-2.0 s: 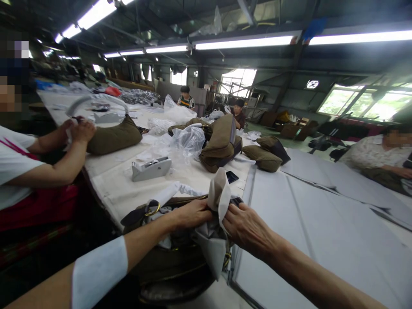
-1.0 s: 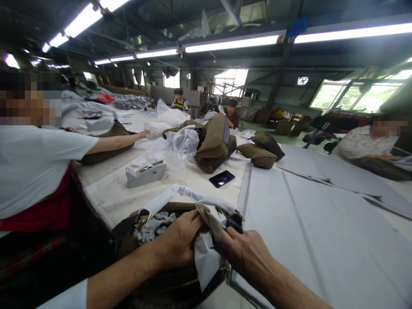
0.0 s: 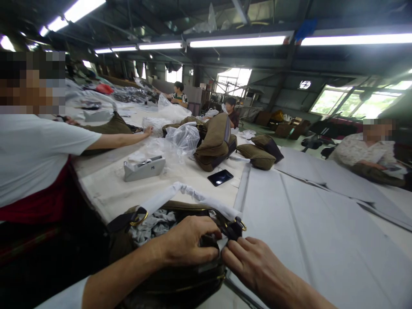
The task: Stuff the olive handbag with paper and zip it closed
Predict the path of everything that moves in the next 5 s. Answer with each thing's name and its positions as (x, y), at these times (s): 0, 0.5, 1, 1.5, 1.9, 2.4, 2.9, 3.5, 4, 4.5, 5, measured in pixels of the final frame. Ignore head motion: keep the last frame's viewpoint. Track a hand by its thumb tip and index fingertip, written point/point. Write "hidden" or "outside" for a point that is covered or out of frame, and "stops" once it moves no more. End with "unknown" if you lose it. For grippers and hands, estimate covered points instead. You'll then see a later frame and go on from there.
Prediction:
olive handbag with wrapped handle: (174, 270) (174, 264) (178, 260) (175, 259) (172, 260) (174, 253) (176, 249) (179, 253) stops
white stuffing paper: (219, 245) (200, 241) (193, 233) (183, 229) (180, 225) (180, 225) (180, 221) (173, 219) (166, 222) (164, 228) (164, 228)
left hand: (216, 248)/(220, 241) (202, 257)/(214, 233) (169, 222)/(166, 220) (152, 226)/(170, 226) (134, 264)/(148, 245) (139, 247)/(137, 244) (148, 235)/(152, 233) (209, 240)/(212, 228) (220, 232)/(217, 226) (225, 231)/(228, 232) (229, 236)/(231, 237)
right hand: (226, 259)/(226, 265) (220, 271)/(208, 268) (227, 274)/(221, 271) (198, 269)/(195, 241) (207, 265)/(204, 256) (220, 264)/(213, 252) (204, 255)/(206, 246) (233, 250)/(237, 230) (238, 235)/(235, 229) (241, 224)/(234, 219) (234, 232)/(226, 225)

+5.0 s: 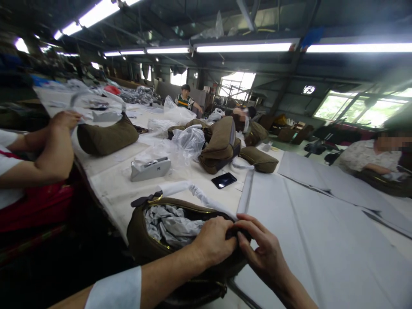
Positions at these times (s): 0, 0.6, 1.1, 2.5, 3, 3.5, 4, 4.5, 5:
olive handbag with wrapped handle: (187, 253) (188, 228) (185, 253) (189, 231) (185, 266) (186, 269) (192, 270) (184, 270) (185, 263)
left hand: (234, 239)/(235, 241) (234, 237)/(232, 243) (231, 239)/(227, 245) (208, 242)/(199, 226) (239, 261)/(230, 249) (225, 246)/(223, 255) (227, 242)/(219, 254) (227, 256)/(222, 265) (204, 252)/(200, 252)
right hand: (239, 235)/(232, 229) (236, 249)/(234, 234) (233, 248)/(233, 243) unknown

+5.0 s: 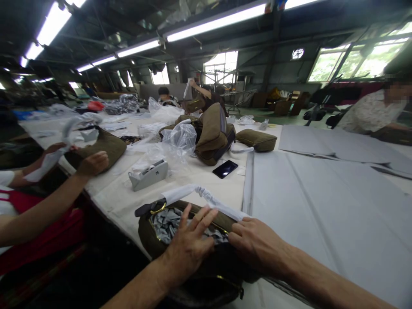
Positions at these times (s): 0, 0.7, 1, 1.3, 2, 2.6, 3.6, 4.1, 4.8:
olive handbag with wrapped handle: (196, 255) (193, 263) (198, 260) (195, 262) (197, 259) (199, 258) (200, 242) (198, 236) (204, 235)
white stuffing paper: (173, 226) (170, 236) (176, 233) stops
left hand: (213, 241)/(210, 242) (226, 260)/(231, 227) (231, 244)/(230, 238) (229, 244)/(232, 237) (246, 236)/(245, 239) (232, 233)/(230, 244) (209, 225)/(205, 232) (188, 214)/(187, 219) (184, 211)/(183, 213)
right hand: (231, 241)/(234, 246) (246, 255)/(238, 240) (241, 239)/(246, 242) (244, 233)/(247, 240) (245, 232)/(247, 237) (240, 235)/(251, 238) (221, 236)/(225, 232) (213, 231)/(218, 224) (187, 227)/(192, 208)

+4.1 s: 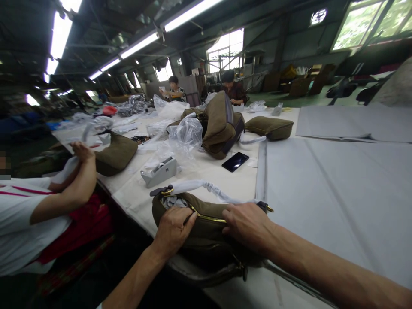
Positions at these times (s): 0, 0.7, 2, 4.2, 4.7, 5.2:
olive handbag with wrapped handle: (207, 236) (214, 235) (219, 236) (219, 217) (213, 204) (211, 195)
left hand: (196, 214)/(196, 218) (191, 210)/(191, 213) (179, 219)/(183, 203) (132, 199)/(156, 212) (197, 190)/(194, 176) (200, 177)/(197, 169)
right hand: (223, 231)/(228, 224) (196, 226)/(200, 207) (198, 206)/(199, 209) (269, 210)/(258, 211) (225, 195)/(227, 178) (208, 185)/(207, 173)

